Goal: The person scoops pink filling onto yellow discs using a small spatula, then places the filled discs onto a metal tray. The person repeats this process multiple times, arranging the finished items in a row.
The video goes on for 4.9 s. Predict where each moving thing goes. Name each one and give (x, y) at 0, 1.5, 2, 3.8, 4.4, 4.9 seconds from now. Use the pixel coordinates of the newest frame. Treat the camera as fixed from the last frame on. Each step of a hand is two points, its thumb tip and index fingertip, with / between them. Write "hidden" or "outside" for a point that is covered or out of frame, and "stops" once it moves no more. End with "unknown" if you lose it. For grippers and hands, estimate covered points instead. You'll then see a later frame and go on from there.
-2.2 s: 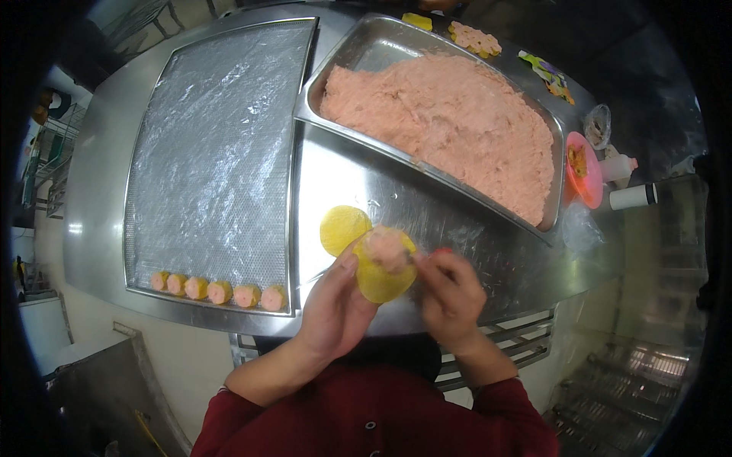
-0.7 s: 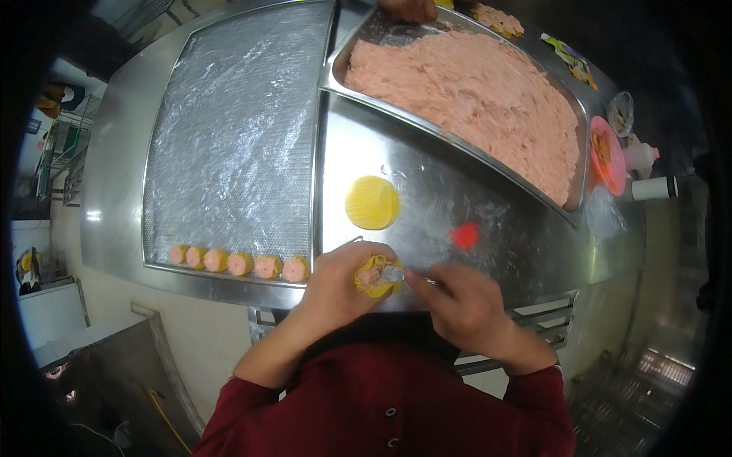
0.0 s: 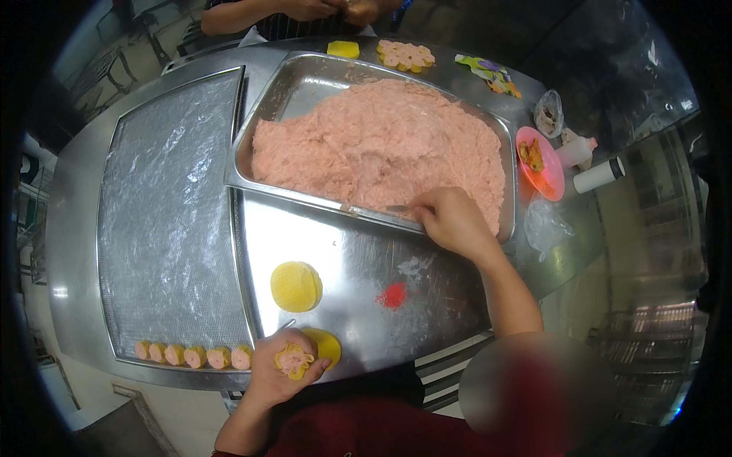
small metal spatula: (403, 208) (332, 373) (333, 353) (355, 343) (357, 344) (345, 343)
yellow wrapper with pink filling: (294, 360) (318, 376) (309, 369) (326, 368) (326, 367) (316, 361)
left hand: (326, 363)/(313, 355) (340, 376)/(332, 368) (334, 364)/(325, 350) (344, 367)/(335, 347) (341, 368)/(334, 345) (338, 369)/(329, 351)
right hand: (422, 210)/(417, 206) (344, 360)/(356, 353) (349, 346)/(361, 344) (363, 340)/(371, 340) (362, 340)/(374, 341) (352, 339)/(365, 340)

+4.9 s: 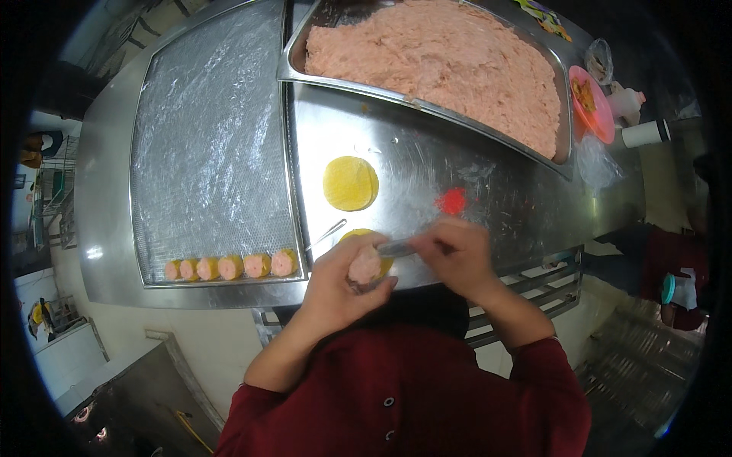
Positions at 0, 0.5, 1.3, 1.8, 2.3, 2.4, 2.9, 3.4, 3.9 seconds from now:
small metal spatula: (399, 248) (378, 272) (402, 257) (384, 288) (398, 258) (403, 260) (415, 274) (400, 261) (460, 202)
yellow wrapper with pink filling: (366, 267) (368, 283) (362, 281) (367, 293) (350, 273) (361, 269) (377, 281) (372, 280) (366, 279)
left hand: (389, 277)/(381, 255) (391, 286)/(379, 270) (388, 288)/(382, 268) (390, 298)/(376, 285) (380, 273)/(368, 263) (385, 272)/(376, 258) (405, 288)/(395, 274) (400, 282)/(393, 258) (392, 285)/(380, 271)
right hand: (407, 242)/(421, 246) (391, 259)/(407, 259) (416, 249)/(426, 252) (390, 279)/(409, 270) (407, 252)/(423, 253) (415, 251)/(428, 252) (420, 261)/(433, 257) (408, 252)/(423, 253) (472, 213)/(472, 201)

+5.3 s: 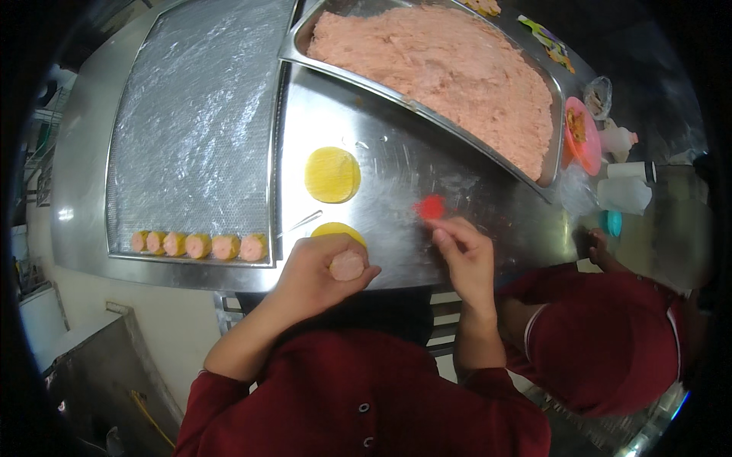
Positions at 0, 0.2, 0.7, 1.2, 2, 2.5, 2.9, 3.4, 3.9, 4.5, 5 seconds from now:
small metal spatula: (426, 224) (393, 248) (389, 246) (409, 225) (420, 226) (429, 225) (433, 224) (442, 214) (437, 215) (442, 220) (413, 224)
yellow wrapper with pink filling: (347, 265) (350, 262) (337, 268) (205, 185) (222, 196) (223, 192) (229, 197) (123, 218) (133, 239) (124, 241) (124, 241)
left hand: (373, 275)/(359, 262) (374, 268)/(362, 257) (357, 275)/(346, 264) (213, 199)/(214, 167) (220, 210)/(226, 187) (224, 207)/(227, 184) (232, 210)/(234, 190) (132, 230)/(127, 211) (140, 244)/(136, 234) (120, 256)/(104, 229) (334, 289)/(334, 272)
right hand: (434, 232)/(429, 221) (408, 259)/(401, 245) (407, 252)/(402, 236) (422, 239)/(424, 225) (428, 239)/(430, 228) (441, 240)/(443, 226) (446, 239)/(446, 224) (455, 231)/(454, 217) (446, 228)/(449, 215) (452, 235)/(453, 221) (321, 252)/(309, 237)

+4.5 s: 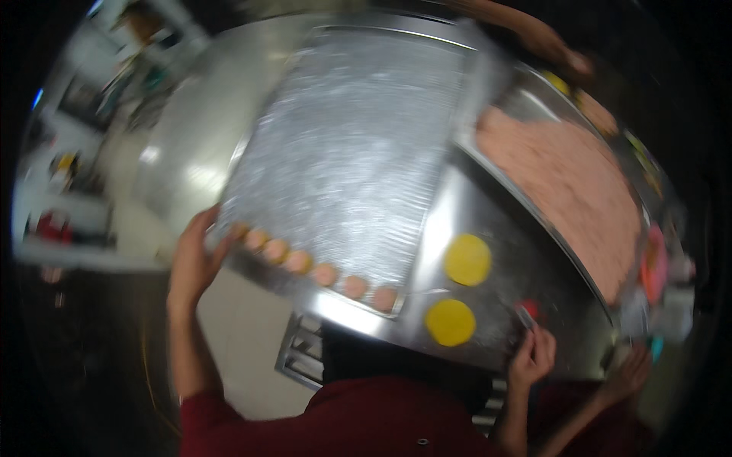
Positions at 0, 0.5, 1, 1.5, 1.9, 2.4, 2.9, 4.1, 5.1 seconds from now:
small metal spatula: (526, 319) (504, 316) (526, 325) (529, 323) (535, 324) (533, 324) (533, 323) (542, 186) (551, 219)
left hand: (224, 241)/(217, 209) (429, 353)/(436, 339) (410, 372)/(417, 356) (411, 375)/(417, 360) (415, 374)/(421, 360) (444, 347)/(447, 335) (435, 345)/(438, 338) (433, 296)/(446, 294) (442, 306)/(454, 300)
right hand: (529, 334)/(535, 322) (427, 318)/(421, 302) (417, 317)/(418, 305) (402, 304)/(404, 306) (420, 293)/(423, 288) (534, 336)/(540, 325) (533, 333)/(538, 325) (558, 205)/(555, 190) (558, 226)/(550, 220)

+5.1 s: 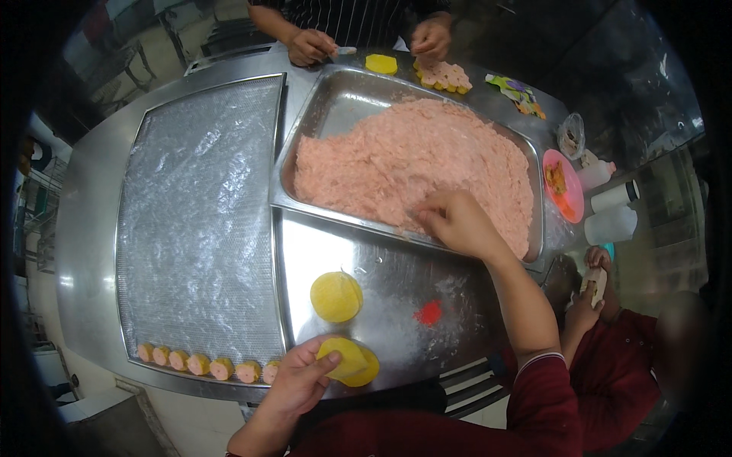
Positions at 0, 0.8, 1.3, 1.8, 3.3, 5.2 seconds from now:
small metal spatula: (416, 213) (365, 320) (384, 330) (359, 354) (373, 386) (387, 388)
yellow wrapper with pink filling: (342, 359) (351, 319) (355, 328) (339, 356) (353, 374) (355, 383)
left hand: (333, 354)/(345, 342) (309, 332)/(341, 294) (343, 366)/(329, 305) (355, 363)/(348, 344) (373, 388)/(369, 371) (381, 391)/(374, 379)
right hand: (427, 216)/(416, 213) (392, 329)/(375, 316) (400, 343)/(391, 331) (399, 358)/(371, 352) (379, 377)/(397, 367) (391, 378)/(405, 370)

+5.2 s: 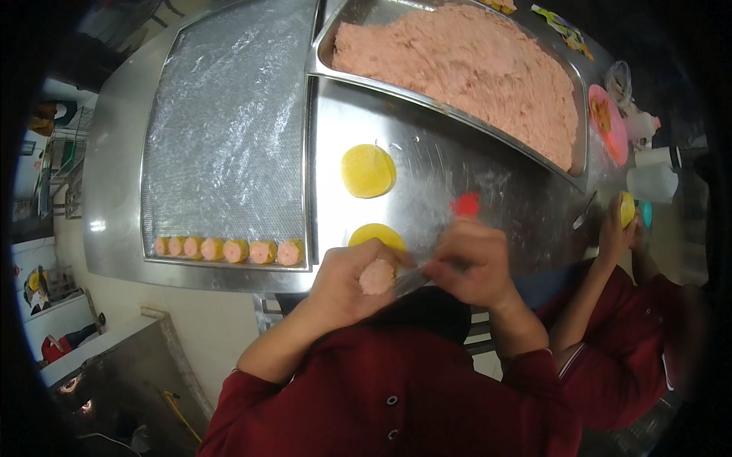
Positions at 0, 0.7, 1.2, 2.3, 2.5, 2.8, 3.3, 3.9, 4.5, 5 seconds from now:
small metal spatula: (412, 279) (388, 273) (414, 281) (406, 287) (404, 266) (401, 261) (466, 218) (477, 200) (401, 260) (416, 237)
yellow wrapper with pink filling: (377, 276) (382, 281) (378, 276) (383, 280) (374, 278) (376, 273) (384, 263) (374, 266) (384, 266) (363, 254)
left hand: (405, 283)/(398, 266) (403, 281)/(393, 268) (401, 282)/(397, 268) (404, 285)/(397, 270) (402, 282)/(389, 272) (402, 278)/(389, 268) (401, 276)/(395, 256) (404, 273)/(392, 256) (408, 271)/(396, 258) (385, 261)/(382, 238)
right hand: (418, 267)/(435, 260) (407, 262)/(423, 261) (421, 273)/(437, 265) (415, 270)/(428, 263) (412, 260)/(427, 255) (411, 257)/(428, 257) (478, 228)/(482, 223) (489, 215)/(490, 204) (427, 256)/(419, 240) (440, 239)/(431, 225)

